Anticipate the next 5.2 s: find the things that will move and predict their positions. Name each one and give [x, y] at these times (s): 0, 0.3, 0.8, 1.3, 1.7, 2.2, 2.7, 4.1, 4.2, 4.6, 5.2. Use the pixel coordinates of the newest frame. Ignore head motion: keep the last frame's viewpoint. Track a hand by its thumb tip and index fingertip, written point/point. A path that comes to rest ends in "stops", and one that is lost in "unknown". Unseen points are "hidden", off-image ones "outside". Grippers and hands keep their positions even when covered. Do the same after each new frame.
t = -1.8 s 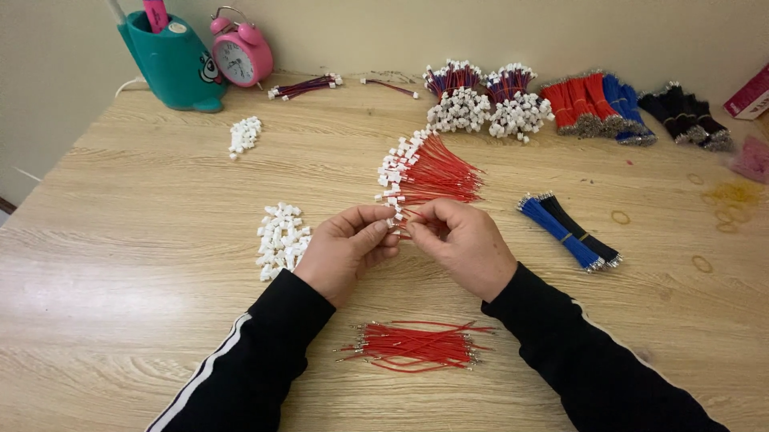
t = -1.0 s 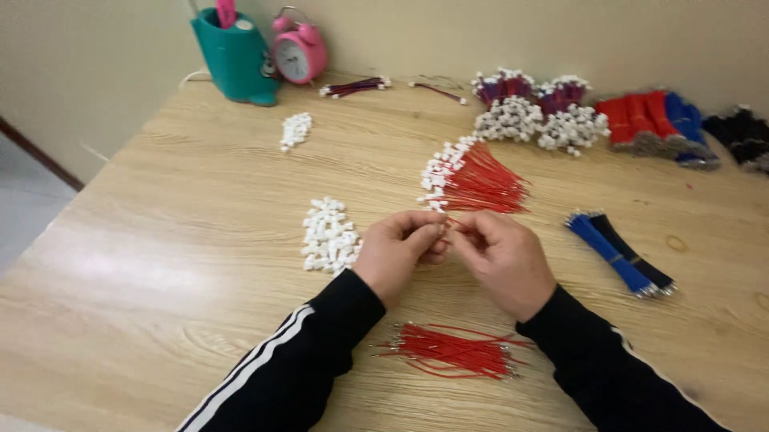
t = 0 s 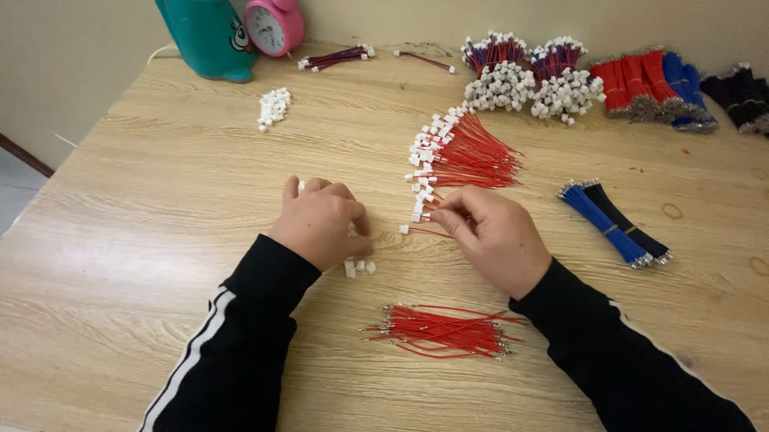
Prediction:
bunch of red wires: hidden hidden hidden hidden hidden hidden hidden [446, 285] [448, 284] [447, 285] [556, 211]
white plastic connector: hidden hidden [412, 199] [415, 203] [418, 204] [421, 204] [425, 203] [399, 221] stops
left hand: [370, 247]/[362, 234] [369, 234]/[358, 229] [408, 197]/[408, 190] [406, 193]/[419, 190] [408, 196]/[419, 193] [412, 196]/[419, 195] [421, 196]/[424, 198] [399, 339]/[394, 327] [411, 342]/[410, 328] [422, 337]/[436, 314] [422, 338]/[438, 320]
right hand: [438, 213]/[440, 212] [431, 235]/[429, 235] [443, 207]/[432, 198] [439, 212]/[437, 210] [441, 213]/[442, 213] [440, 215]/[443, 215] [427, 212]/[439, 217] [457, 296]/[462, 293] [457, 294]/[462, 291] [453, 295]/[445, 289] [537, 225]/[520, 219]

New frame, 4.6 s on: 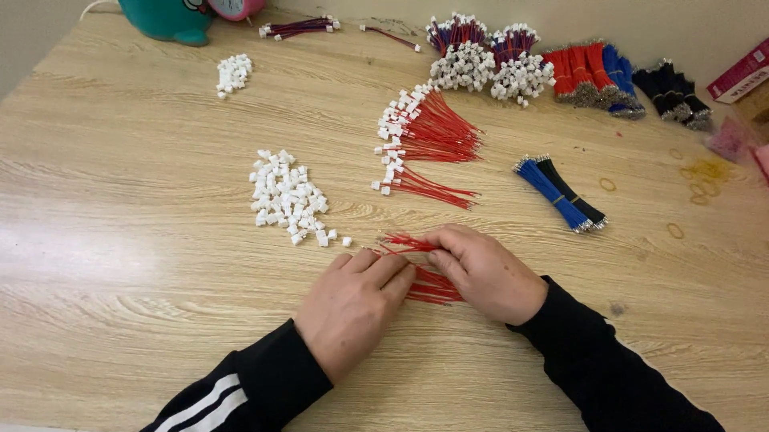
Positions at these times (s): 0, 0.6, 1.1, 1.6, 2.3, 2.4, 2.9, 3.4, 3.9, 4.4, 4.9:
bunch of red wires: [421, 246] [522, 169] [460, 182] [441, 179] [428, 185] [428, 181] [447, 170] [440, 178] [443, 178] [445, 177] [439, 179]
left hand: [400, 293]/[412, 271] [401, 291]/[415, 275] [402, 197]/[404, 186] [403, 100]/[420, 101] [352, 251]/[346, 241] [353, 247]/[344, 238] [400, 179]/[406, 171] [404, 182]/[405, 185] [401, 186]/[404, 186] [393, 186]/[399, 173] [391, 186]/[406, 180]
right hand: [427, 255]/[419, 251] [505, 183]/[490, 177] [453, 191]/[441, 193] [446, 187]/[444, 205] [413, 190]/[405, 183] [409, 190]/[406, 188] [430, 177]/[423, 172] [420, 185]/[415, 181] [417, 187]/[413, 181] [420, 186]/[418, 181] [422, 195]/[423, 191]

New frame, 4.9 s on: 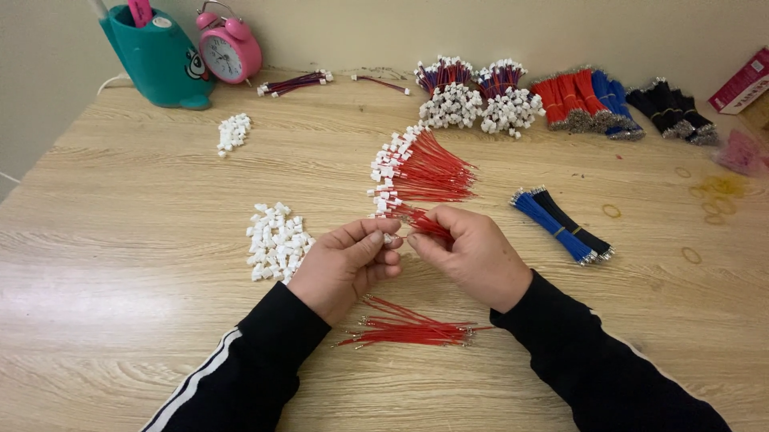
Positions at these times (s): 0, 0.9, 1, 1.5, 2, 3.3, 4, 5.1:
bunch of red wires: [428, 224] [420, 230] [418, 232] [419, 232] [416, 235] [416, 226] stops
white plastic connector: [389, 239] [391, 239] [390, 239] [391, 239] [393, 240] [400, 233] [367, 235] hidden
left hand: [381, 234]/[397, 226] [382, 233]/[394, 232] [382, 233]/[393, 231] [383, 233]/[396, 230] [385, 234]/[397, 231] [394, 232]/[396, 230] [340, 261]/[339, 245] [381, 232]/[388, 222]
right hand: [412, 242]/[413, 238] [410, 245]/[416, 236] [410, 248]/[413, 240] [410, 247]/[411, 238] [404, 245]/[407, 237] [396, 227]/[390, 235] [401, 239]/[396, 237] [404, 239]/[395, 234]

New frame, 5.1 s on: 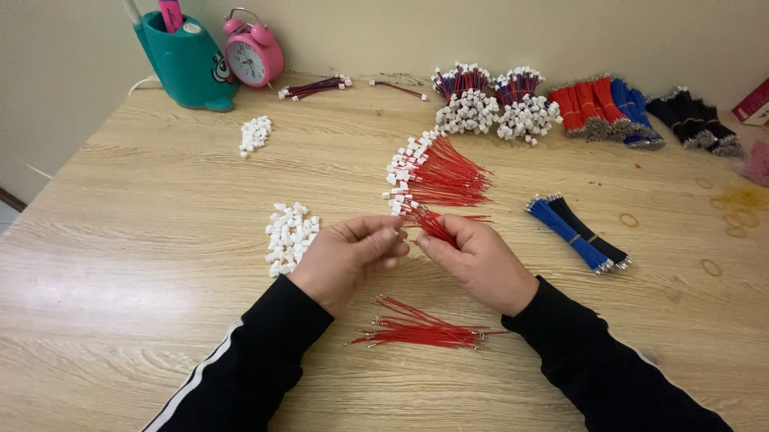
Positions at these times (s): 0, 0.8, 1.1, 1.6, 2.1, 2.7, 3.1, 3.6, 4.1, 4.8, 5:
bunch of red wires: [435, 227] [436, 230] [434, 234] [441, 210] [459, 195] [426, 220] [424, 228] [428, 231] stops
white plastic connector: [400, 233] [406, 235] [412, 238] [398, 238] [383, 238] [383, 238] hidden hidden hidden hidden hidden
white plastic connector: hidden hidden hidden hidden hidden [369, 239] [376, 239] [385, 239] [393, 239] stops
single red wire: hidden hidden hidden [422, 228] [423, 252] hidden hidden hidden hidden hidden hidden
left hand: [395, 232]/[402, 222] [397, 239]/[403, 225] [401, 241]/[405, 228] [397, 228]/[400, 213] [345, 274]/[349, 252] [373, 249]/[376, 236] [403, 241]/[402, 233] [398, 244]/[402, 241] [397, 247]/[398, 229] [401, 249]/[398, 232] [403, 250]/[398, 233]
right hand: [417, 239]/[409, 234] [421, 244]/[419, 241] [419, 250]/[424, 245] [436, 216]/[424, 226] [454, 203]/[444, 213] [416, 227]/[417, 240] [416, 240]/[414, 247] [409, 244]/[407, 243] [413, 243]/[408, 239] [418, 244]/[412, 244] [421, 245]/[415, 244]

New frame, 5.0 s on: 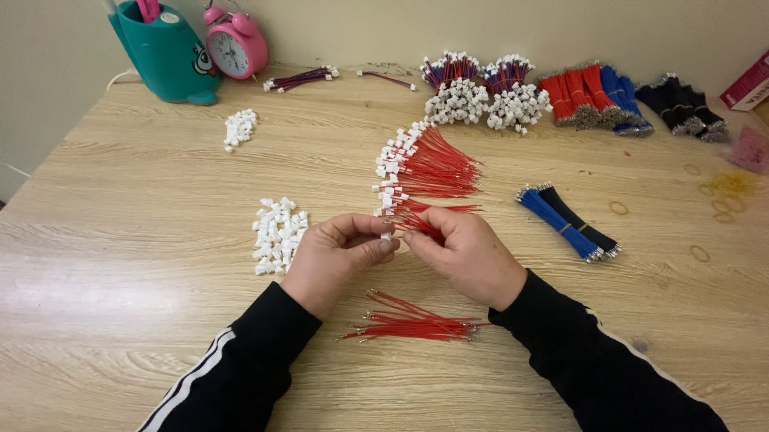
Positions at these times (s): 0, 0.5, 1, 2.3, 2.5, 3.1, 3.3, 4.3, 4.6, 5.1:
bunch of red wires: [421, 226] [417, 231] [457, 186] [415, 220] [414, 217] [414, 221] [414, 224] [428, 225] stops
left hand: [393, 243]/[388, 226] [401, 246]/[397, 229] [382, 232]/[391, 222] [336, 268]/[327, 259] [336, 266]/[328, 256] [338, 266]/[336, 254] [345, 263]/[339, 257] [384, 232]/[391, 228] [375, 238]/[390, 223] [377, 231]/[392, 231]
right hand: [411, 238]/[405, 238] [403, 238]/[404, 243] [442, 193]/[448, 203] [405, 224]/[406, 247] [409, 222]/[408, 243] [405, 228]/[409, 251] [404, 233]/[406, 250] [407, 235]/[403, 233] [409, 236]/[407, 234] [407, 239]/[407, 238]

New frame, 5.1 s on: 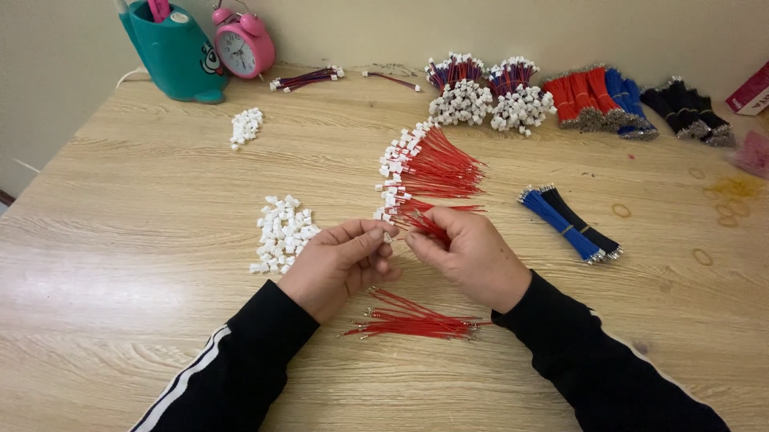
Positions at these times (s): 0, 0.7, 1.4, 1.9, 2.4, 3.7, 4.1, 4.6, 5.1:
bunch of red wires: [430, 227] [423, 231] [499, 167] [431, 224] [429, 232] [424, 231] [424, 233] [422, 237] [416, 242]
white plastic connector: hidden hidden hidden [353, 245] hidden [387, 240] [389, 241] stops
single red wire: hidden hidden [435, 238] [407, 251] [407, 251] hidden hidden hidden hidden
left hand: [380, 231]/[395, 230] [387, 234]/[398, 232] [390, 222]/[392, 220] [333, 250]/[336, 238] [367, 247]/[363, 237] [382, 243]/[383, 227] [381, 246]/[382, 228] [382, 246]/[380, 228] [390, 248]/[382, 233]
right hand: [409, 238]/[410, 237] [405, 241]/[409, 241] [485, 168]/[481, 185] [417, 233]/[416, 233] [416, 243]/[412, 238] [407, 240]/[413, 254] [406, 238]/[410, 254] [412, 244]/[413, 254] [410, 250]/[411, 254]

